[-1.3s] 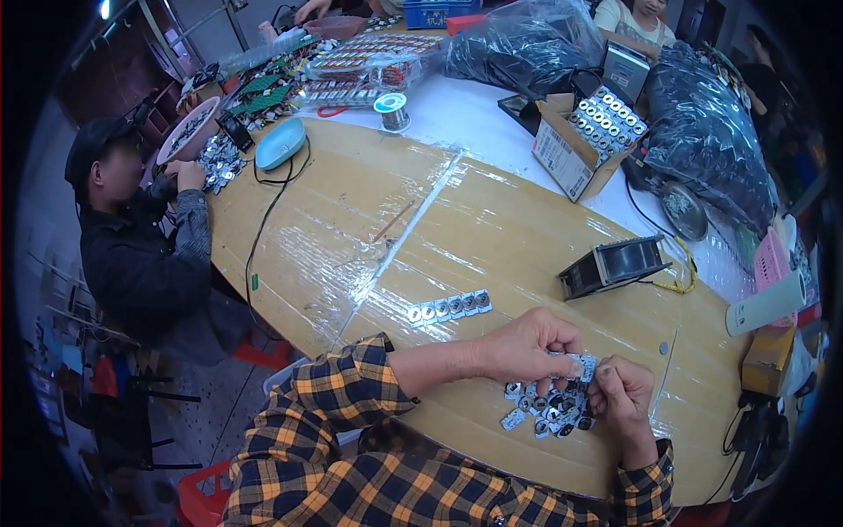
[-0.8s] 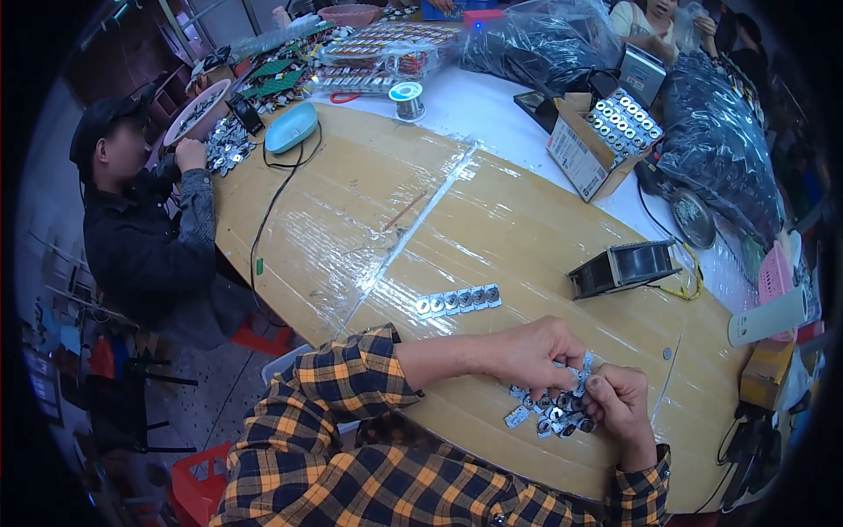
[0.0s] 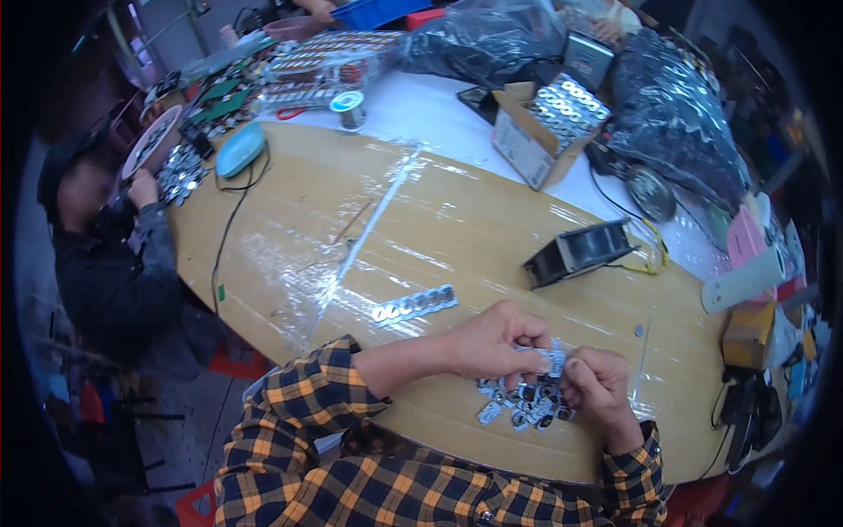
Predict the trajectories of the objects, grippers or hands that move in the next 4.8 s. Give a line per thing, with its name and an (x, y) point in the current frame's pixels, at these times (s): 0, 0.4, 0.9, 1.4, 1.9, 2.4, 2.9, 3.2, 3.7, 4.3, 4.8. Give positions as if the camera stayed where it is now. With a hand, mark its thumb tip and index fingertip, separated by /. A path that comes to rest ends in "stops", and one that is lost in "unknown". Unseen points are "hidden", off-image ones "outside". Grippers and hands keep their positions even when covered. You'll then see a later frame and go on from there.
strip of small circuit boards: (544, 358) (527, 372) (535, 354) (543, 335) (539, 345) (543, 348) (545, 340) (547, 336) (553, 349) (545, 343) (542, 355)
small white circuit board: hidden hidden (569, 369) (552, 370) (568, 352) (572, 353) (567, 352) hidden hidden hidden hidden
left hand: (547, 367)/(544, 365) (536, 384)/(529, 384) (552, 366)/(549, 359) (542, 338)/(558, 327) (546, 348)/(556, 339) (546, 348)/(555, 341) (540, 351)/(552, 346) (550, 337)/(559, 322) (553, 352)/(560, 334) (552, 352)/(559, 341) (548, 365)/(562, 351)
right hand: (572, 359)/(568, 385) (551, 378)/(553, 392) (580, 353)/(566, 384) (561, 358)/(553, 377) (578, 342)/(570, 368) (581, 341)/(576, 373) (576, 339)/(574, 368) (569, 355)/(567, 380) (594, 333)/(584, 362) (579, 349)/(574, 375) (572, 357)/(566, 377)

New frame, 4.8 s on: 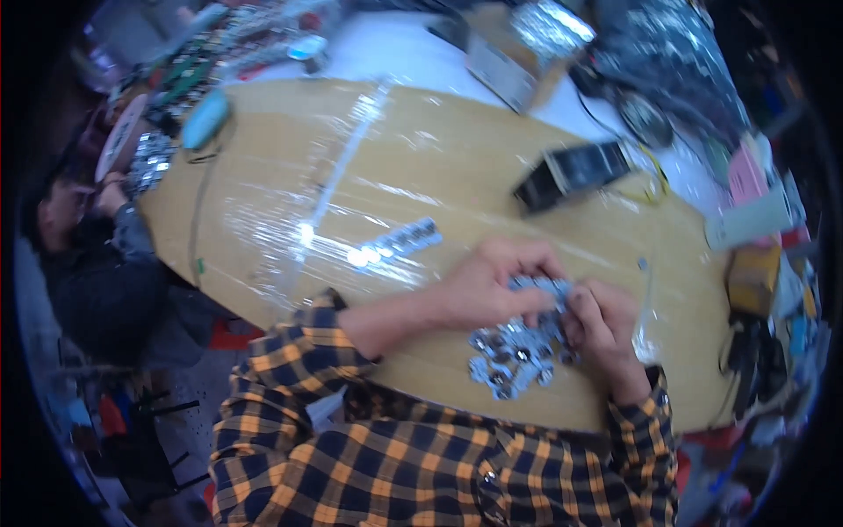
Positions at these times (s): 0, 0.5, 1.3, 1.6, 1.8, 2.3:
strip of small circuit boards: (540, 290) (528, 304) (538, 264) (543, 273) (548, 274) (550, 280)
left hand: (547, 301)/(561, 285) (543, 316)/(553, 302) (551, 269)/(555, 257) (546, 282)/(557, 267) (547, 278)/(561, 262) (547, 283)/(559, 272)
right hand: (574, 291)/(568, 314) (559, 302)/(560, 317) (595, 264)/(583, 297) (588, 267)/(576, 298) stops

